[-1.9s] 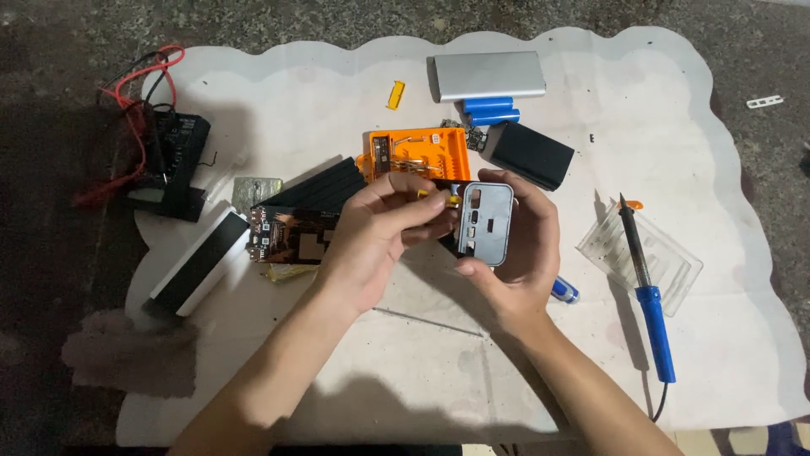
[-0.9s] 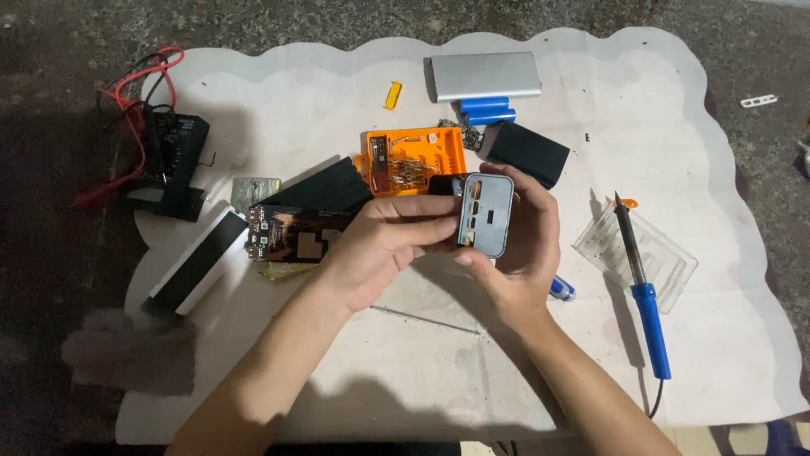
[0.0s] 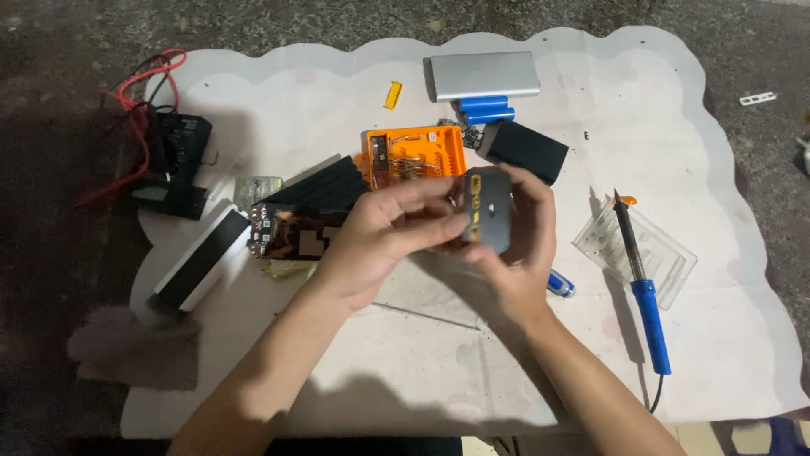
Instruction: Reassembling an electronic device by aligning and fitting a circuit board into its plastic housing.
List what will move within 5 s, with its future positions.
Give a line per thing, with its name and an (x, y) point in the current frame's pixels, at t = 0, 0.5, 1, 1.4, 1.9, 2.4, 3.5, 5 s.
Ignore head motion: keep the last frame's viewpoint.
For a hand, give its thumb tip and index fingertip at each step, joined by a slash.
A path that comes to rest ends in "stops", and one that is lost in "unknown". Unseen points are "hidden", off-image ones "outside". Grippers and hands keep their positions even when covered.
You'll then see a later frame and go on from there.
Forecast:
black plastic housing frame: (483, 209) (469, 210) (469, 214) (481, 203) (525, 183) (522, 164) (509, 192) (493, 206)
black circuit board assembly with cables: (297, 233) (313, 245) (346, 232) (426, 197) (481, 204) (489, 188) (478, 209) (475, 232)
yellow plastic port insert: (475, 209) (487, 189) (480, 204) (520, 191) hidden hidden (519, 201) (515, 215)
left hand: (456, 223)/(463, 193) (295, 279)/(292, 204) (336, 273)/(338, 186) (445, 261)/(436, 99) (538, 257)/(507, 118) (534, 236)/(502, 110) (504, 245)/(481, 168) (488, 257)/(498, 195)
right hand: (459, 252)/(507, 171) (495, 214)/(502, 156) (463, 257)/(476, 178) (527, 232)/(508, 162) (491, 213)/(494, 156) (520, 192)/(522, 150) (528, 222)/(510, 171) (502, 233)/(494, 173)

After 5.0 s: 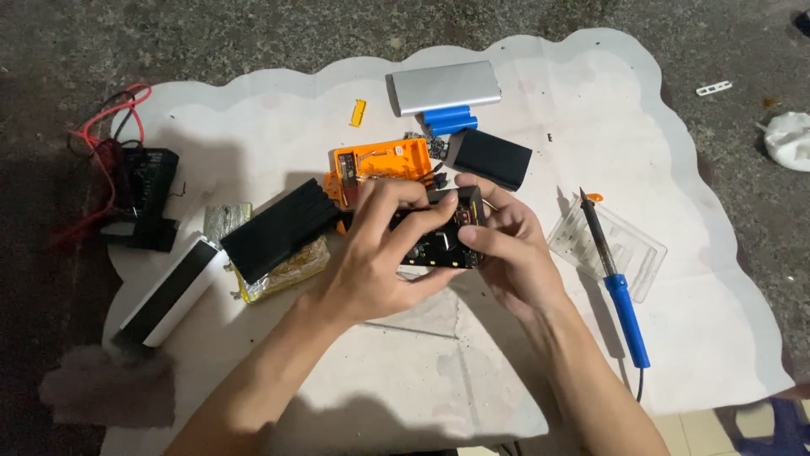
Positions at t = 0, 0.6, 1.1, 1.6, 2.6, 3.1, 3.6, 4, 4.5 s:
black plastic housing frame: (453, 210) (451, 212) (446, 213) (416, 239) (356, 263) (353, 268) (360, 274) (355, 277) (339, 287)
black circuit board assembly with cables: (433, 238) (429, 240) (423, 240) (371, 293) (305, 257) (299, 275) (325, 283) (316, 284) hidden
yellow plastic port insert: (475, 218) (474, 221) (469, 219) (426, 242) (353, 279) (362, 286) (371, 288) (373, 292) (363, 298)
left hand: (454, 261)/(454, 200) (454, 263)/(453, 205) (455, 265)/(448, 206) (380, 268)/(388, 192) (324, 287)/(309, 231) (332, 304)/(327, 222) (343, 301)/(355, 246) (340, 307)/(349, 252) (333, 313)/(326, 273)
right hand: (463, 236)/(453, 178) (459, 243)/(449, 181) (458, 241)/(446, 175) (409, 259)/(404, 191) (357, 287)/(375, 241) (376, 307)/(374, 242) (375, 314)/(373, 258) (371, 317)/(368, 263) (363, 335)/(355, 263)

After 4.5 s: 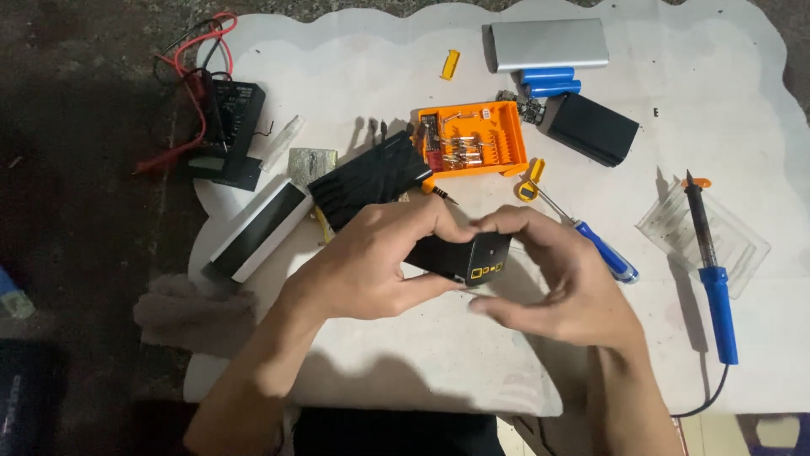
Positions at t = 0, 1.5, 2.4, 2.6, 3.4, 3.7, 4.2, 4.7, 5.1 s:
black plastic housing frame: (461, 256) (463, 251) (457, 243) (453, 240) (497, 211) (496, 218) (496, 218) (496, 218) (480, 195)
yellow plastic port insert: (486, 270) (487, 270) (473, 261) (468, 259) hidden hidden hidden hidden hidden
left hand: (454, 281)/(458, 240) (446, 272)/(457, 236) (445, 261)/(453, 230) (436, 257)/(453, 229) (482, 250)/(487, 179) (469, 253)/(485, 185) (460, 253)/(482, 186) (459, 250)/(484, 181) (490, 264)/(505, 191)
right hand: (477, 307)/(474, 231) (461, 291)/(478, 236) (464, 281)/(479, 262) (460, 279)/(474, 261) (511, 193)/(492, 191) (509, 198)/(495, 191) (508, 197)/(497, 190) (508, 202)/(493, 194) (493, 222)/(488, 198)

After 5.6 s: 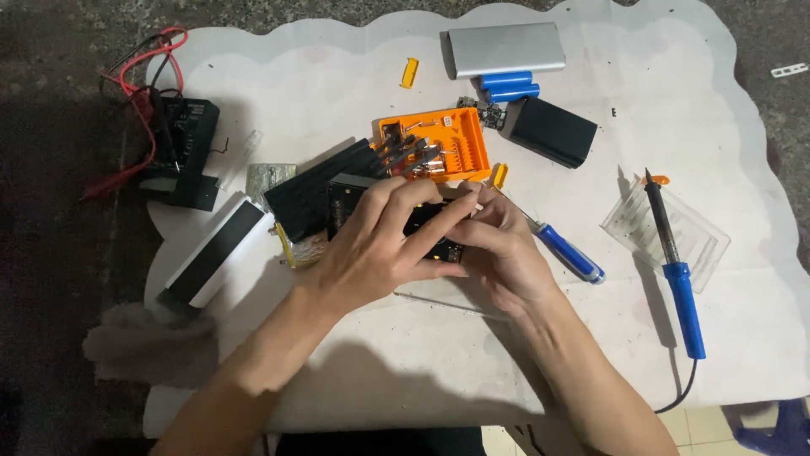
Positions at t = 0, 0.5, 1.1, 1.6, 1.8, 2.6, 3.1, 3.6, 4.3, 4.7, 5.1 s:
black plastic housing frame: (437, 203) (437, 191) (454, 208) (441, 203) (443, 204) (443, 215) (339, 192) (339, 195) (334, 202) (376, 186) (347, 169)
black circuit board assembly with cables: (415, 225) (416, 221) (416, 233) (405, 236) (405, 235) (320, 228) (323, 217) (322, 214) (322, 225) (318, 208) (330, 196)
left hand: (461, 266)/(471, 195) (458, 262)/(473, 196) (456, 275)/(448, 194) (459, 266)/(453, 213) (461, 263)/(459, 213) (440, 235)/(432, 227) (432, 229)/(432, 225) (432, 222)/(425, 220) (433, 218)/(427, 218) (428, 225)/(421, 221) (447, 256)/(448, 215)
right hand: (454, 232)/(455, 195) (453, 228)/(457, 189) (467, 232)/(457, 196) (450, 247)/(469, 176) (454, 245)/(466, 174) (452, 255)/(450, 167) (448, 247)/(434, 184) (442, 242)/(436, 185) (434, 232)/(435, 182) (444, 250)/(436, 184) (455, 228)/(439, 183)

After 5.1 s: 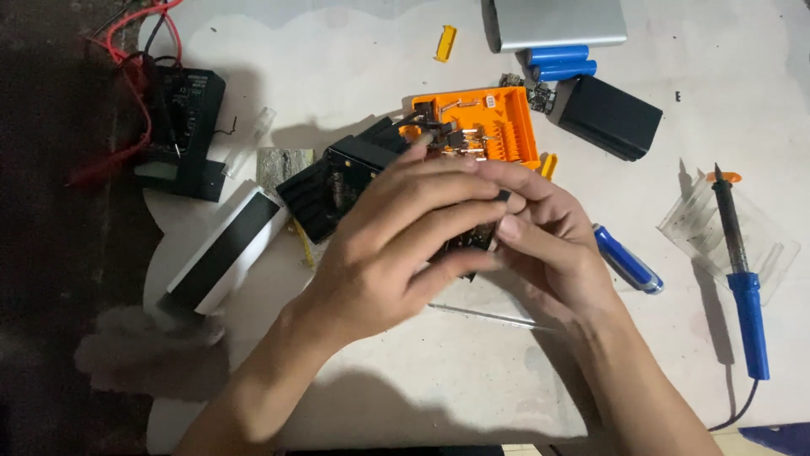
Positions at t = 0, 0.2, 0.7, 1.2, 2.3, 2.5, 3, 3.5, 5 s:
black plastic housing frame: (377, 152) (388, 154) (393, 154) (415, 154) (518, 221) (514, 216) (518, 224) (578, 183) (444, 192)
black circuit board assembly with cables: (357, 184) (416, 210) (420, 208) (441, 208) (460, 214) (456, 210) (461, 211) (486, 177) (420, 225)
left hand: (492, 257)/(500, 211) (497, 293)/(502, 203) (487, 273)/(514, 188) (511, 282)/(537, 195) (507, 278)/(521, 175) (514, 262)/(518, 164) (511, 283)/(521, 173) (387, 151)/(398, 119) (418, 179)/(426, 175)
right hand: (499, 224)/(481, 170) (504, 225)/(478, 164) (495, 235)/(483, 154) (526, 228)/(491, 164) (526, 212)/(507, 178) (520, 208)/(495, 184) (518, 226)/(499, 197) (585, 161)/(548, 161) (434, 248)/(431, 230)

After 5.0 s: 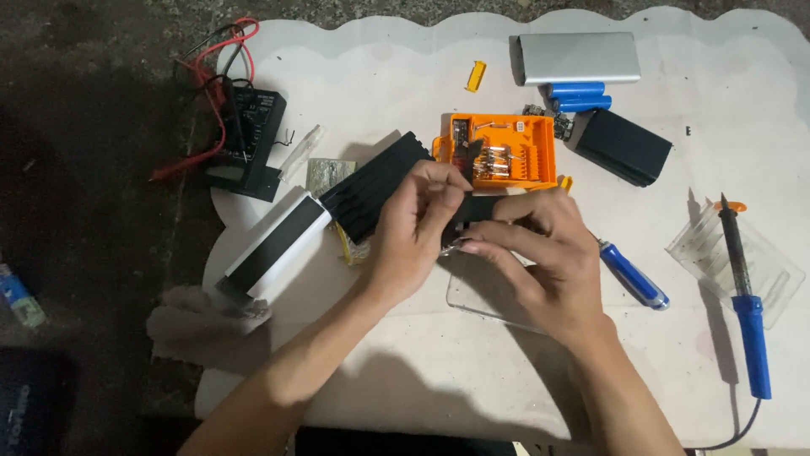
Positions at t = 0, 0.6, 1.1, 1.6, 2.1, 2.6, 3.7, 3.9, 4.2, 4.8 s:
black plastic housing frame: (478, 206) (464, 192) (494, 213) (526, 182) (526, 202) (530, 206) (540, 240) (524, 249) (520, 251) (551, 195)
black circuit board assembly with cables: (456, 234) (442, 227) (456, 228) (469, 214) (457, 202) (463, 201) (481, 224) (476, 231) (476, 231) (485, 212)
yellow plastic port insert: hidden hidden hidden (530, 192) (527, 205) (530, 209) (535, 245) (518, 253) (513, 255) hidden
left hand: (457, 194)/(463, 191) (426, 162)/(435, 174) (452, 270)/(475, 159) (449, 242)/(461, 169) (452, 249)/(433, 148) (458, 253)/(439, 150) (454, 255)/(474, 167) (451, 256)/(479, 178) (452, 262)/(483, 186) (448, 215)/(429, 121)
right hand: (467, 255)/(466, 239) (464, 236)/(455, 222) (472, 203)/(484, 157) (537, 243)/(523, 146) (508, 253)/(517, 168) (507, 256)/(524, 162) (497, 299)/(545, 191) (487, 304)/(535, 195) (482, 303)/(530, 198) (538, 221)/(536, 183)

